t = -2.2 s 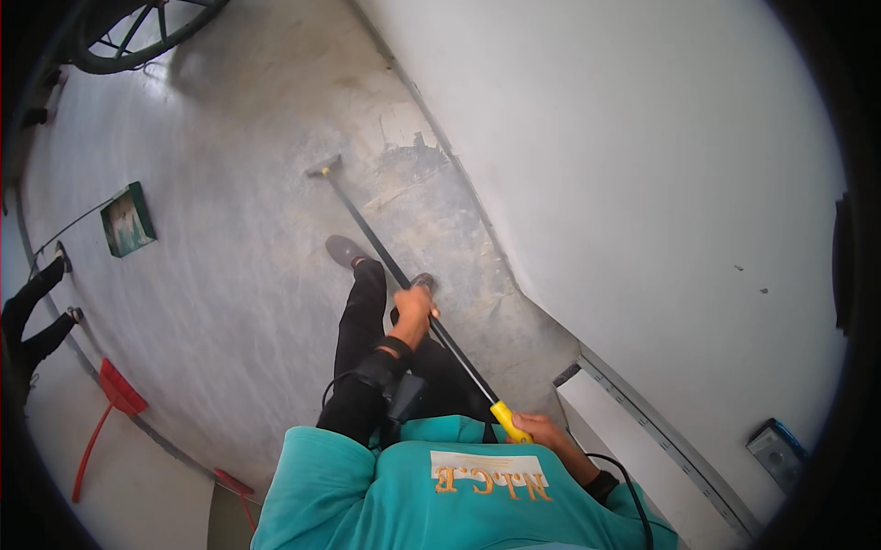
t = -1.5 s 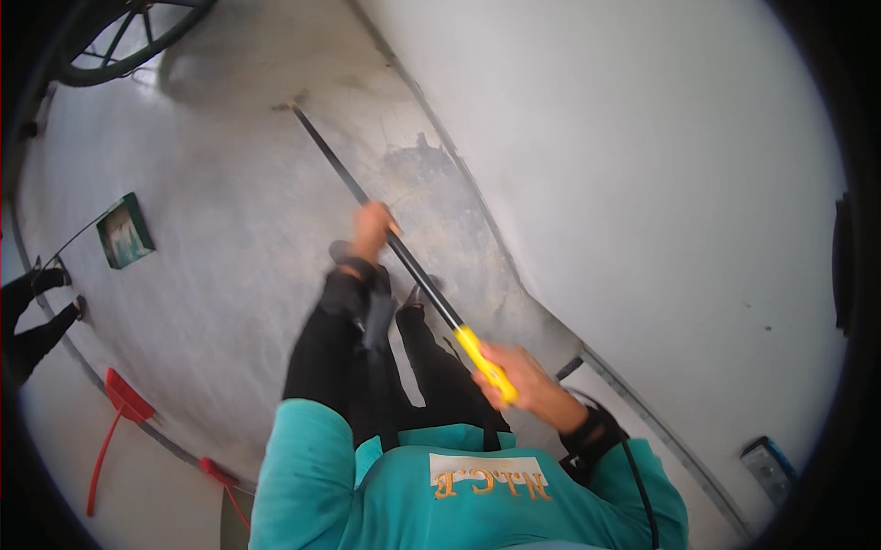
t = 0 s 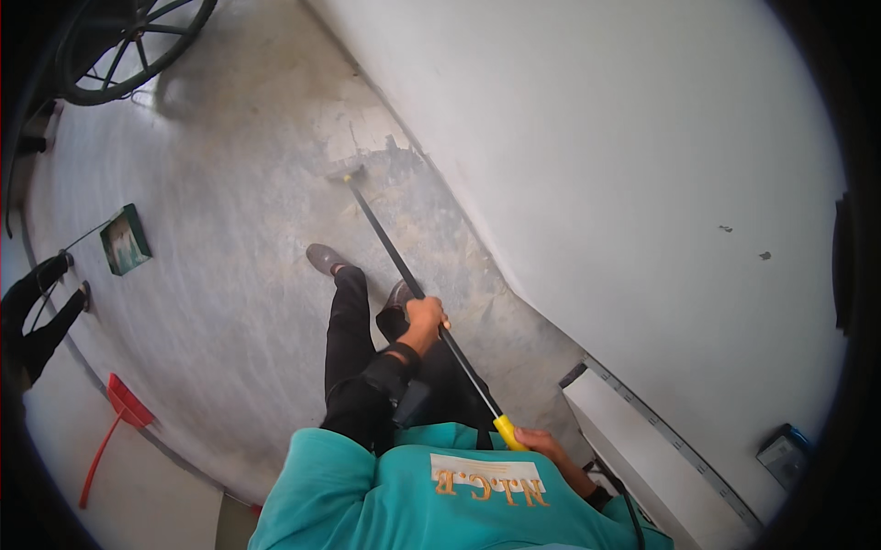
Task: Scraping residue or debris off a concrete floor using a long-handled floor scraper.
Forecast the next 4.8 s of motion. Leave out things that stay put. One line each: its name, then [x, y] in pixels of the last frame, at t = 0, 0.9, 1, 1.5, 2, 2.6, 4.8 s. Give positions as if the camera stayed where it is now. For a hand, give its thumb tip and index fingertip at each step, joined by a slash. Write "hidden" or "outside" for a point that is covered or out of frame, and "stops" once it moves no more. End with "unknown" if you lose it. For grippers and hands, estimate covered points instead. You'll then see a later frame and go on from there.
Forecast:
long floor scraper with yellow grip: [428, 308] [437, 319] [433, 323] [429, 328] [416, 293] [445, 308] [496, 314]
left hand: [435, 294]/[437, 301] [439, 305]/[446, 314] [429, 303]/[438, 312] [413, 289]/[416, 296] [398, 253]/[399, 262] [450, 292]/[450, 293] [486, 278]/[486, 284]
right hand: [523, 419]/[514, 435] [530, 426]/[518, 431] [532, 431]/[519, 431] [516, 415]/[502, 422] [501, 388]/[487, 399] [528, 413]/[517, 428] [578, 414]/[567, 430]

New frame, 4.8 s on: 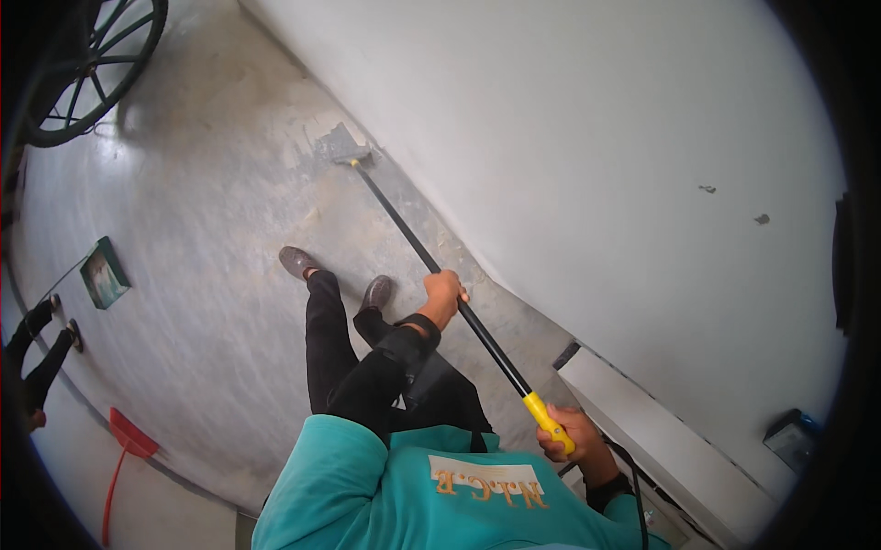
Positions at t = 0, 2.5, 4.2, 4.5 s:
long floor scraper with yellow grip: [461, 304] [400, 236] [455, 269] [441, 261]
left hand: [452, 267]/[453, 273] [375, 210]/[374, 206] [439, 245]/[444, 251] [415, 228]/[426, 232]
right hand: [555, 403]/[545, 421] [495, 320]/[492, 351] [562, 359]/[550, 341] [558, 341]/[542, 326]

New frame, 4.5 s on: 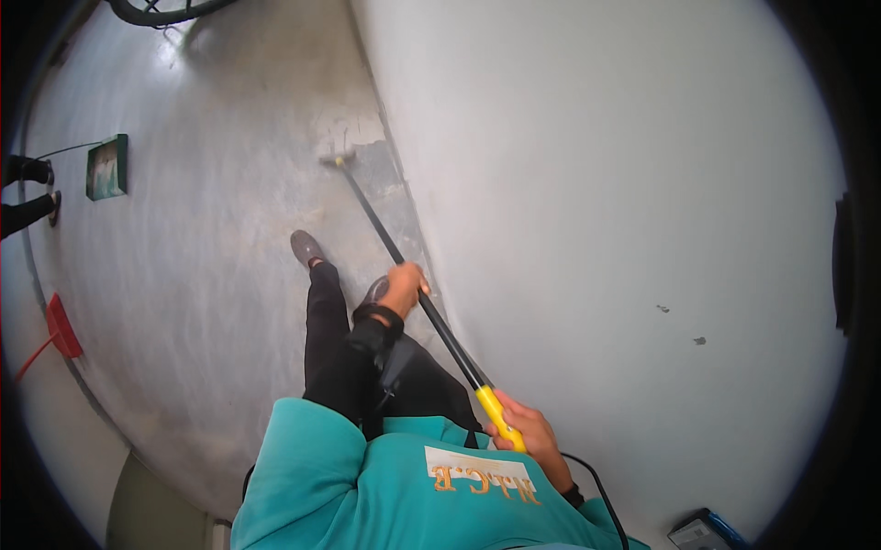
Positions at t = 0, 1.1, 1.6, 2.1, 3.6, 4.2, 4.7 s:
long floor scraper with yellow grip: [425, 302] [452, 323] [453, 326] [440, 304] [455, 329] [454, 310] [476, 243]
left hand: [412, 264]/[420, 272] [439, 279]/[445, 287] [445, 283]/[449, 287] [443, 273]/[442, 275] [448, 284]/[453, 289] [454, 293]/[450, 296] [457, 215]/[461, 222]
right hand: [507, 409]/[496, 392] [521, 432]/[503, 417] [526, 448]/[509, 430] [517, 424]/[506, 410] [514, 436]/[497, 431] [522, 427]/[501, 420] [555, 345]/[535, 355]

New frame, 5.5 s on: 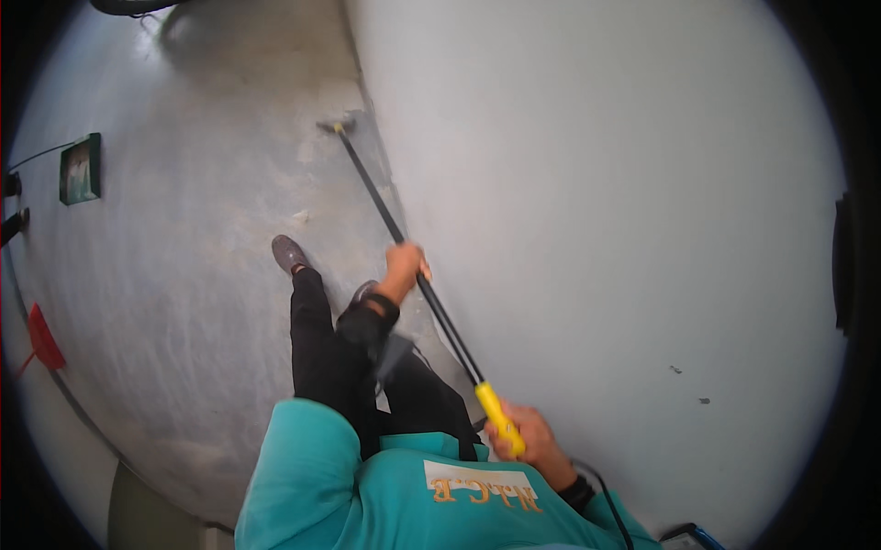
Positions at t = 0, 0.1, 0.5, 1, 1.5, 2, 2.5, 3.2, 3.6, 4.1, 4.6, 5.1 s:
long floor scraper with yellow grip: [425, 290] [428, 273] [412, 327] [416, 329] [410, 309] [417, 330] [372, 252] [363, 249] [417, 332] [399, 292] [416, 319] [409, 332]
left hand: [420, 247]/[425, 255] [414, 218]/[418, 226] [415, 302]/[416, 307] [407, 294]/[408, 296] [392, 254]/[393, 262] [399, 284]/[407, 292] [362, 204]/[363, 206] [352, 170]/[351, 185] [387, 255]/[400, 276] [368, 199]/[377, 230] [385, 234]/[397, 258] [390, 255]/[401, 282]
right hand: [509, 403]/[491, 406] [501, 377]/[483, 381] [504, 451]/[493, 439] [512, 437]/[495, 428] [496, 403]/[475, 401] [520, 437]/[500, 429] [468, 374]/[447, 376] [455, 403]/[424, 397] [521, 482]/[502, 468] [476, 456]/[458, 440] [504, 479]/[483, 464] [498, 496]/[481, 479]

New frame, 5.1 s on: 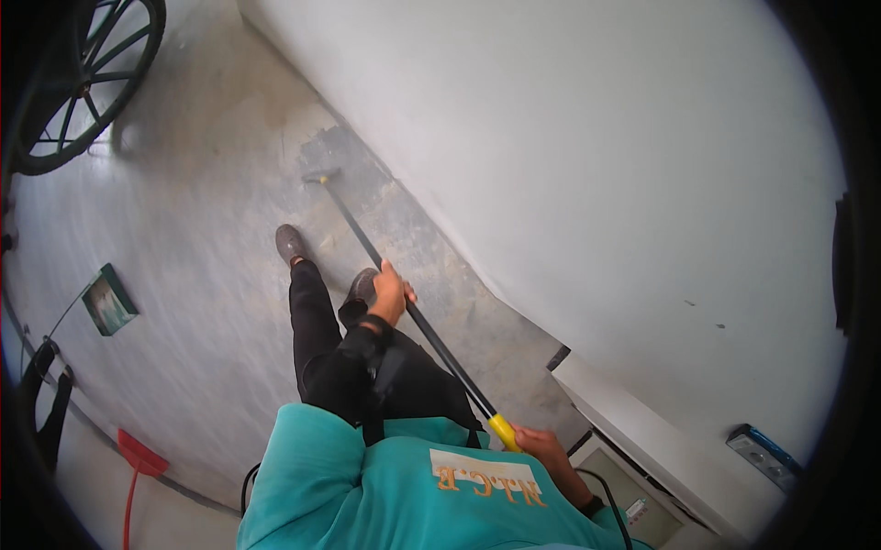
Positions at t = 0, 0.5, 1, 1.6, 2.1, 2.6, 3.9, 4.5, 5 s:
long floor scraper with yellow grip: [412, 309] [407, 308] [406, 292] [368, 269] [384, 309] [381, 311] [348, 294] [292, 225] [294, 229]
left hand: [380, 249]/[399, 267] [366, 234]/[387, 253] [361, 220]/[381, 236] [313, 194]/[337, 216] [341, 248]/[362, 264] [343, 256]/[363, 273] [321, 234]/[343, 252] [279, 161]/[295, 183] [278, 163]/[296, 185]
right hand: [517, 427]/[505, 415] [506, 416]/[491, 405] [525, 403]/[509, 392] [473, 372]/[457, 361] [505, 417]/[492, 405] [505, 421]/[493, 404] [469, 428]/[460, 404] [369, 376]/[367, 358] [366, 380]/[358, 368]

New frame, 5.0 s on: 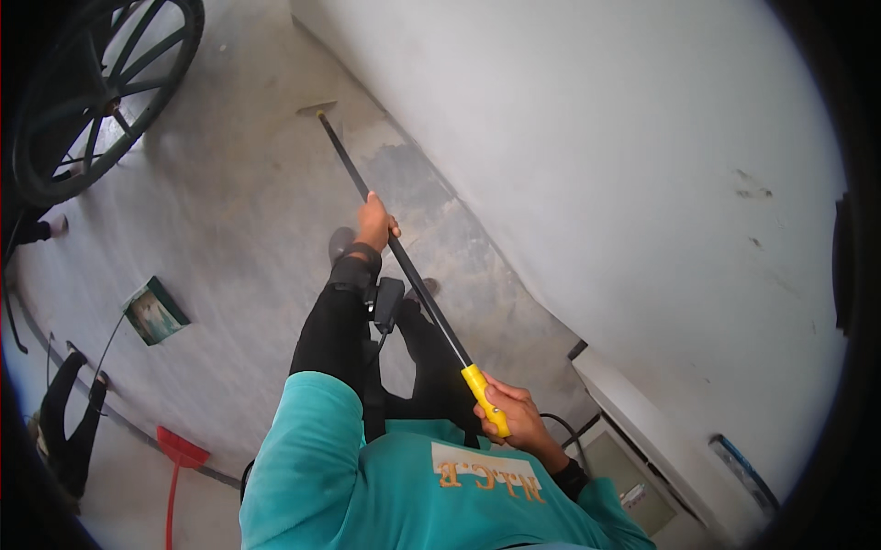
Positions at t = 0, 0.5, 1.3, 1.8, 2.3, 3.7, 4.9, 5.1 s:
long floor scraper with yellow grip: [412, 274] [446, 273] [446, 253] [462, 264] [478, 265] [433, 275] [419, 304] [424, 289]
left hand: [374, 197]/[391, 218] [388, 200]/[411, 216] [389, 183]/[405, 198] [395, 190]/[413, 205] [400, 189]/[421, 201] [377, 199]/[399, 214] [383, 249]/[405, 265] [365, 219]/[381, 239]
right hand: [494, 398]/[478, 387] [548, 378]/[534, 366] [547, 368]/[531, 356] [572, 352]/[555, 342] [593, 342]/[577, 332] [546, 375]/[532, 361] [525, 418]/[516, 400] [527, 392]/[511, 382]

